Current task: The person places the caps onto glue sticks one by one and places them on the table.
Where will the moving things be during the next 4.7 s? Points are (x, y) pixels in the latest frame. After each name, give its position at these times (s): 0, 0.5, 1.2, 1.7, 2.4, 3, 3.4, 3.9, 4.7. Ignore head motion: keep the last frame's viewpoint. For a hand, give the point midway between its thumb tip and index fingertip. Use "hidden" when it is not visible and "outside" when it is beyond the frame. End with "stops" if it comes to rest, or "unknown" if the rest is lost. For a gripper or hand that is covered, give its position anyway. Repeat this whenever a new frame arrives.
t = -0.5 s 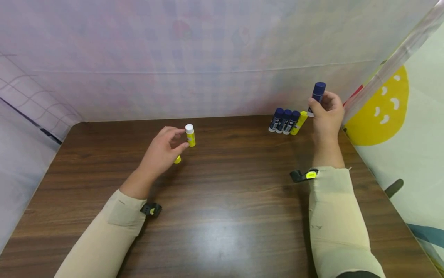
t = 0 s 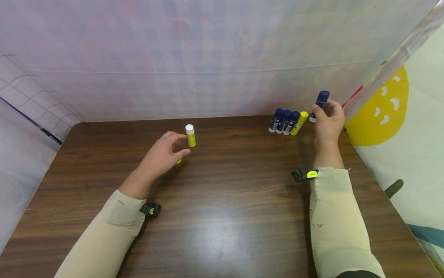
dark blue glue stick: (319, 106) (315, 113) (311, 119) (309, 122) stops
left hand: (195, 144) (196, 147) (193, 153) (192, 158) (190, 159) (190, 160) (190, 159) (191, 158) (196, 155)
right hand: (321, 103) (318, 109) (313, 116) (311, 119) (310, 121) (310, 120) (315, 116) (321, 113) (323, 102)

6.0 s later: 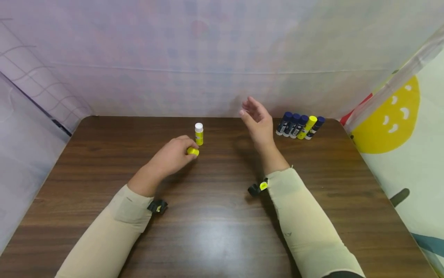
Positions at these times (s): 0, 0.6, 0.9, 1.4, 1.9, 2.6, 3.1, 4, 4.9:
yellow glue stick: (199, 134) (199, 134) (199, 134) (199, 134) (199, 134) (199, 133) (199, 134) (202, 133) (215, 130)
right hand: (250, 106) (225, 115) (216, 121) (210, 127) (208, 129) (205, 131) (205, 132) (208, 132) (220, 130)

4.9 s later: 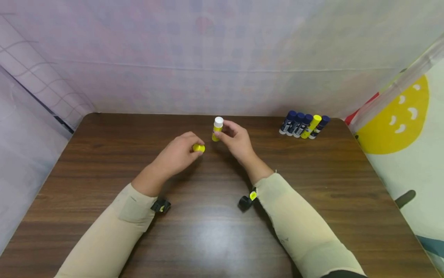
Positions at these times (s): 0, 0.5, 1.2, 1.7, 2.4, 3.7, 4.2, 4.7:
yellow glue stick: (217, 129) (224, 129) (227, 126) (230, 124) (229, 126) (222, 130) (219, 133) (219, 135)
yellow glue stick cap: (199, 148) (200, 141) (200, 136) (200, 134) (201, 133) (202, 132) stops
left hand: (210, 149) (210, 143) (209, 138) (210, 136) (210, 135) stops
right hand: (223, 128) (229, 128) (232, 125) (235, 124) (233, 125) (226, 132) (223, 136) (222, 138)

